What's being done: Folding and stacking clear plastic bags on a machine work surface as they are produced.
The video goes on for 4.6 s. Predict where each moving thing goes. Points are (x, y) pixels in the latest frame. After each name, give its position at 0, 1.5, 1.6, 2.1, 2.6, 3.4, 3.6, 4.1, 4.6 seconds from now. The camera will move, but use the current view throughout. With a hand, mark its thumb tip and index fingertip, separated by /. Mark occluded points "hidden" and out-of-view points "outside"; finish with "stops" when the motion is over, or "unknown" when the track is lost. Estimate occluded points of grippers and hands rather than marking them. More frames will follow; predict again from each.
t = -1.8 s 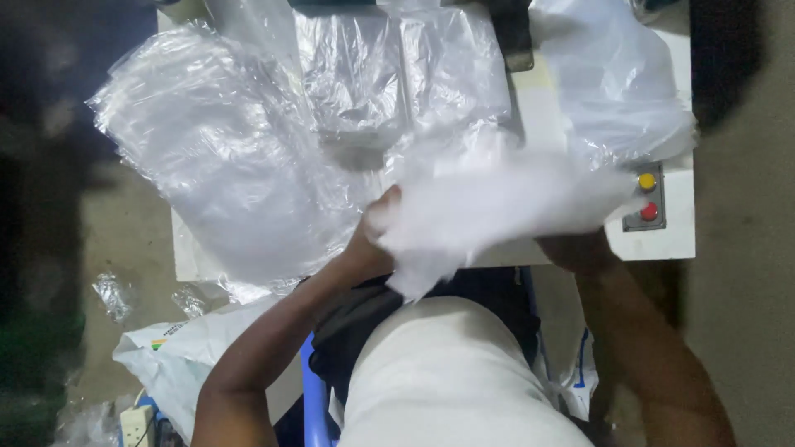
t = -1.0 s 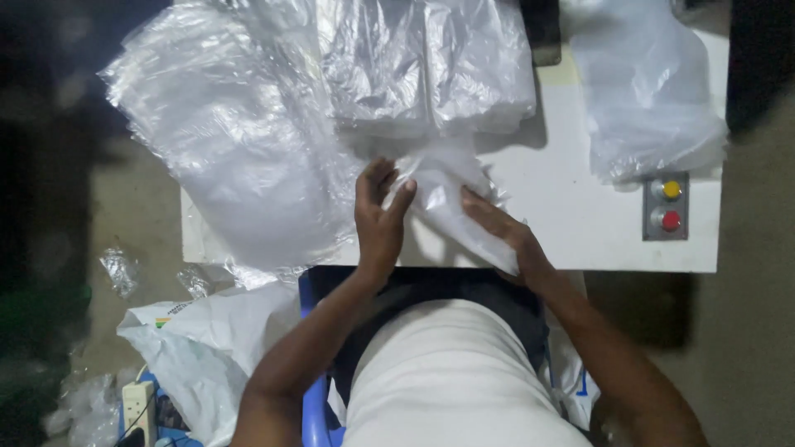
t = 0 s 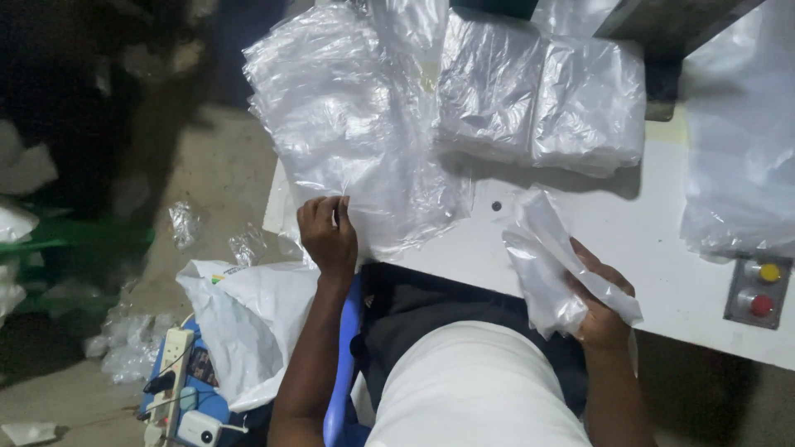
folded bundle of clear plastic bags: (562, 267) (569, 281) (586, 277) (616, 266) (608, 240) (578, 239) (579, 243) (585, 241) (599, 236)
bundle of clear plastic bags: (743, 143) (743, 143) (743, 143) (743, 143) (743, 143) (743, 143) (743, 143) (743, 143) outside
single clear plastic wrapper bag: hidden (549, 244) (566, 236) (584, 219) (630, 228) (604, 240) (610, 244) (623, 242) (653, 244)
left hand: (348, 194)/(344, 203) (521, 244)/(507, 247) (518, 240)/(508, 246) (549, 276)/(554, 275) (616, 376)/(615, 366) (549, 235)/(556, 197) (525, 235)/(536, 199) (523, 257)/(537, 232) (542, 258)/(547, 232)
right hand: (564, 274)/(577, 263) (576, 302)/(591, 276) (598, 295)/(609, 282) (621, 274)/(622, 267) (631, 229)/(597, 229) (658, 243)/(659, 210) (488, 236)/(510, 191) outside (793, 143)/outside

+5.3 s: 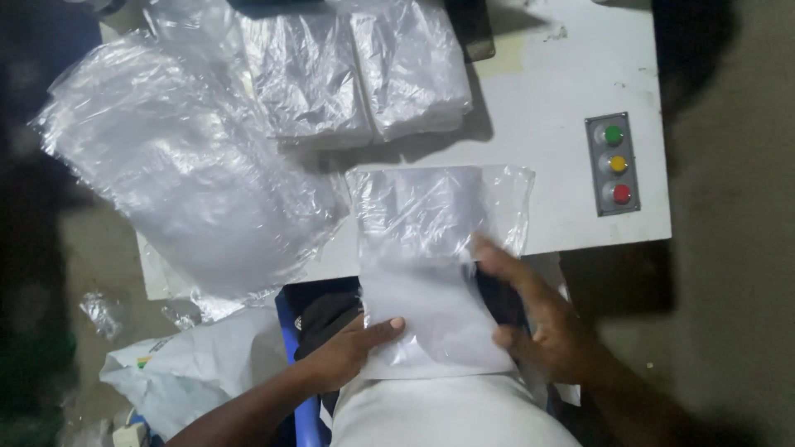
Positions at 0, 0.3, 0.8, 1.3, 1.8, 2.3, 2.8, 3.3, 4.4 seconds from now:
bundle of clear plastic bags: (429, 310) (425, 348) (409, 323) (412, 244) (416, 218) (414, 225) (412, 247) (420, 248) (512, 227)
single clear plastic wrapper bag: hidden hidden hidden hidden hidden hidden hidden (218, 218) (406, 206)
left hand: (401, 321)/(419, 327) (372, 340)/(389, 340) (381, 268)/(422, 292) (392, 248)/(391, 235) (413, 231)/(408, 194) (417, 222)/(379, 185) (395, 247)/(382, 226) (220, 239)/(222, 248) (357, 226)/(361, 232)
right hand: (499, 333)/(481, 260) (435, 346)/(393, 330) (450, 331)/(435, 293) (461, 255)/(450, 231) (360, 253)/(361, 202) (469, 228)/(485, 209) (444, 274)/(442, 244) (464, 287)/(447, 234) (530, 245)/(550, 199)

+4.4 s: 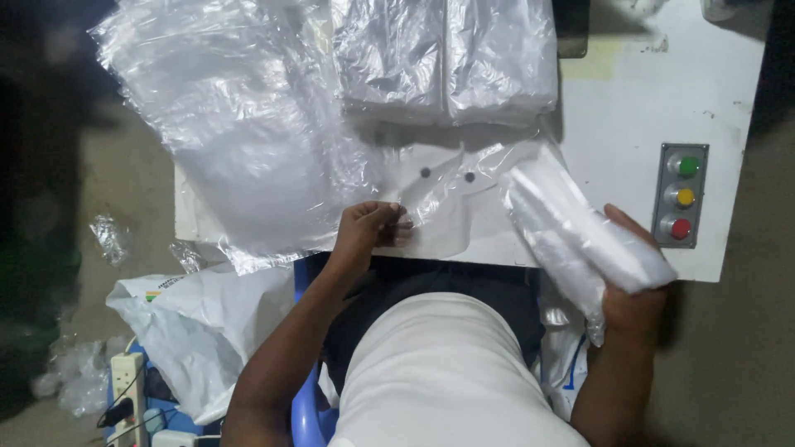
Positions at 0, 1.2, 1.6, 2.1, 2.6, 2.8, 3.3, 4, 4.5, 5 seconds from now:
bundle of clear plastic bags: (581, 236) (499, 221) (502, 207) (512, 206) (499, 205) (480, 226) (477, 244) (475, 256) (459, 176) (499, 163)
single clear plastic wrapper bag: (460, 192) (477, 182) (500, 194) (525, 206) (506, 204) (482, 220) (477, 244) (475, 256) (459, 176) (499, 163)
left hand: (406, 204)/(407, 210) (516, 257)/(517, 240) (573, 322)/(567, 319) (490, 230)/(492, 205) (478, 229)/(475, 182) (456, 248)/(450, 234) (481, 218)/(470, 184) (483, 223)/(471, 227) (461, 215)/(458, 200) (508, 198)/(501, 189)
right hand: (585, 257)/(614, 214) (496, 243)/(516, 216) (554, 192)/(554, 189) (468, 193)/(476, 154) (510, 188)/(549, 157) (476, 237)/(473, 219) (510, 204)/(516, 192) (512, 230)/(510, 228) outside (732, 30)/(733, 36)

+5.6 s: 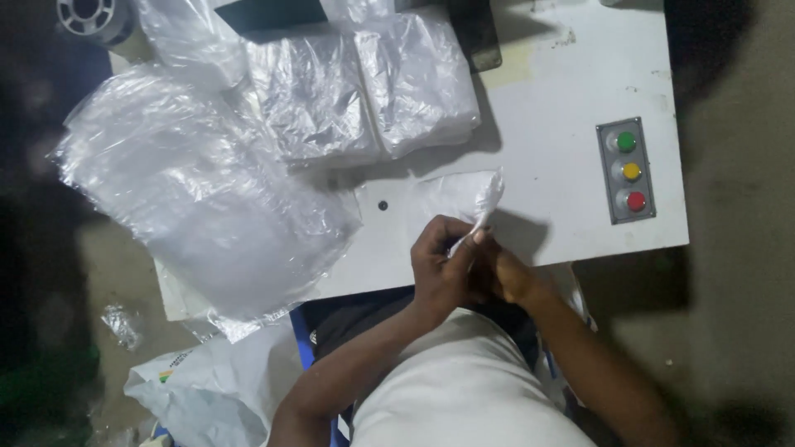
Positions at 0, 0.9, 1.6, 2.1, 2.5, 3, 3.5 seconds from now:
bundle of clear plastic bags: (462, 209) (410, 82) (408, 75) (416, 84) stops
single clear plastic wrapper bag: (462, 209) (410, 82) (408, 75) (416, 84) stops
left hand: (480, 237)/(475, 238) (303, 98)/(266, 105) (294, 92)/(282, 114) (162, 72)/(238, 91) (124, 13)/(198, 33) (136, 26)/(196, 49) outside/(186, 9)
right hand: (471, 234)/(468, 242) (371, 101)/(393, 53) (402, 76)/(443, 67) (510, 104)/(507, 102) (507, 105)/(505, 103) outside outside

